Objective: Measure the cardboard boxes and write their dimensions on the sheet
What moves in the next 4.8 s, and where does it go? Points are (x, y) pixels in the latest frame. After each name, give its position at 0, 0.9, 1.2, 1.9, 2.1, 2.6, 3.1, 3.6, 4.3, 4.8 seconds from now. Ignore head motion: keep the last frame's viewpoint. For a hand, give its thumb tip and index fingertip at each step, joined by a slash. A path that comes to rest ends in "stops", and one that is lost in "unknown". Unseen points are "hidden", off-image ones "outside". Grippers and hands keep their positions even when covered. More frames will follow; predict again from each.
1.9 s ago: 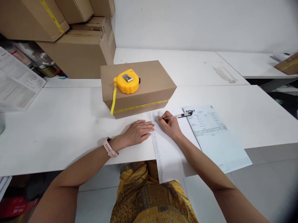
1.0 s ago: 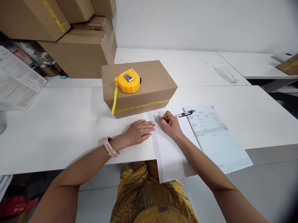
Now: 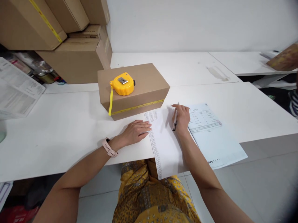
yellow tape measure: (123, 84) (121, 83) (136, 84) (70, 80) (71, 84) (77, 85) (77, 85) (74, 86) (78, 86) (78, 86)
black and clear pen: (176, 118) (171, 125) stops
left hand: (148, 132)/(151, 131) (132, 89)/(116, 75) (137, 75)/(138, 77) (60, 67)/(70, 72) (63, 75)/(71, 78) (69, 77)/(77, 78) (69, 77)/(77, 79) (64, 79)/(73, 81) (68, 79)/(77, 82) (69, 80)/(78, 82)
right hand: (176, 110)/(171, 107) (186, 108)/(183, 100) (168, 75)/(156, 90) (167, 60)/(167, 70) (160, 67)/(159, 77) (152, 67)/(154, 74) (153, 67)/(156, 74) (153, 68)/(154, 78) stops

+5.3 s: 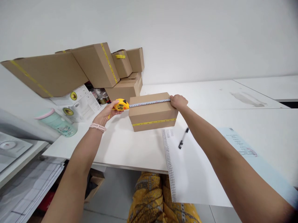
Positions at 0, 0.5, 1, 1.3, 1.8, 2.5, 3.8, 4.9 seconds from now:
yellow tape measure: (121, 105) (130, 123) (161, 127) (162, 121) (163, 123) (162, 125) (150, 139) (165, 148)
small cardboard box with yellow tape: (153, 112) (153, 112) (153, 112) (153, 112) (153, 112) (153, 112) (158, 107) (157, 107)
left hand: (120, 102)/(122, 102) (130, 125)/(137, 120) (161, 119)/(165, 122) (163, 111)/(166, 116) (166, 114)/(166, 119) (165, 115)/(165, 119) (155, 139)/(151, 127) (170, 149)/(165, 139)

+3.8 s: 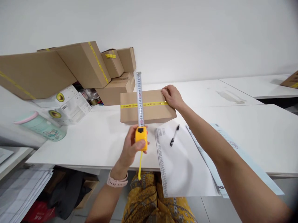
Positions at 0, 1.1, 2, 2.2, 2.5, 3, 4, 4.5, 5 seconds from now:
yellow tape measure: (141, 138) (156, 147) (147, 155) (144, 156) (145, 162) (157, 177) (137, 106) stops
black and clear pen: (175, 136) (175, 136) (175, 136) (175, 136) (175, 136) (175, 136) (181, 138) (180, 131) (179, 128)
small cardboard box with yellow tape: (148, 107) (147, 107) (146, 109) (145, 114) (145, 112) stops
left hand: (144, 138)/(141, 127) (159, 147)/(156, 137) (151, 159)/(149, 141) (147, 162)/(145, 144) (149, 168)/(146, 150) (161, 190)/(153, 158) (141, 109)/(137, 100) (163, 163)/(167, 145) (164, 163)/(167, 144)
right hand: (163, 90)/(161, 92) (158, 94)/(150, 90) (154, 100)/(155, 90) (152, 108)/(154, 97) (155, 116)/(155, 109) (167, 122)/(162, 120) (180, 132)/(176, 130) (178, 123)/(171, 131) (166, 128)/(168, 130)

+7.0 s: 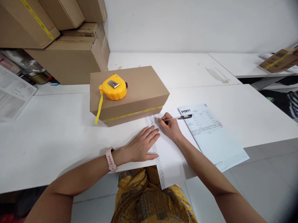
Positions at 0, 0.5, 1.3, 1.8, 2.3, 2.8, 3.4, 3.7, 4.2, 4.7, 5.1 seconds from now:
black and clear pen: (175, 118) (175, 117) (176, 118) (176, 117) (176, 117) (177, 117) (176, 117) (177, 117) (183, 117) (160, 125) (160, 125)
right hand: (158, 119)/(163, 123) (158, 119)/(163, 123) (159, 119)/(164, 122) (159, 119)/(164, 122) (160, 119)/(164, 123) (159, 119)/(164, 122) (159, 119)/(164, 122) (160, 118)/(165, 122) (164, 115)/(168, 119) (176, 119)/(169, 108) (174, 115)/(170, 109)

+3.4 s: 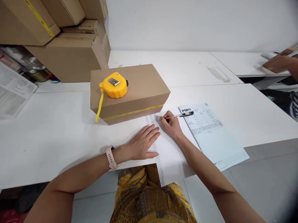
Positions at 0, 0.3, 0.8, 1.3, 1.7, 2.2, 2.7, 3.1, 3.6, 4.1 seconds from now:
yellow tape measure: (115, 85) (115, 85) (115, 85) (115, 85) (114, 84) (131, 86) (77, 78) (71, 86) (76, 85) (76, 85)
black and clear pen: (177, 116) (177, 116) (183, 116) (161, 123) stops
left hand: (158, 156)/(160, 135) (158, 156)/(160, 135) (158, 156)/(160, 135) (155, 144)/(157, 135) (128, 94)/(104, 69) (136, 76)/(139, 85) (63, 66)/(79, 72) (59, 78)/(69, 82) (66, 77)/(77, 83) (66, 77)/(77, 84)
right hand: (160, 117)/(165, 121) (160, 117)/(165, 120) (165, 114)/(168, 118) (177, 118)/(170, 107) (175, 114)/(171, 108) (174, 72)/(157, 96) (169, 54)/(171, 71) (160, 73)/(159, 81) (154, 73)/(157, 85) (155, 73)/(157, 87)

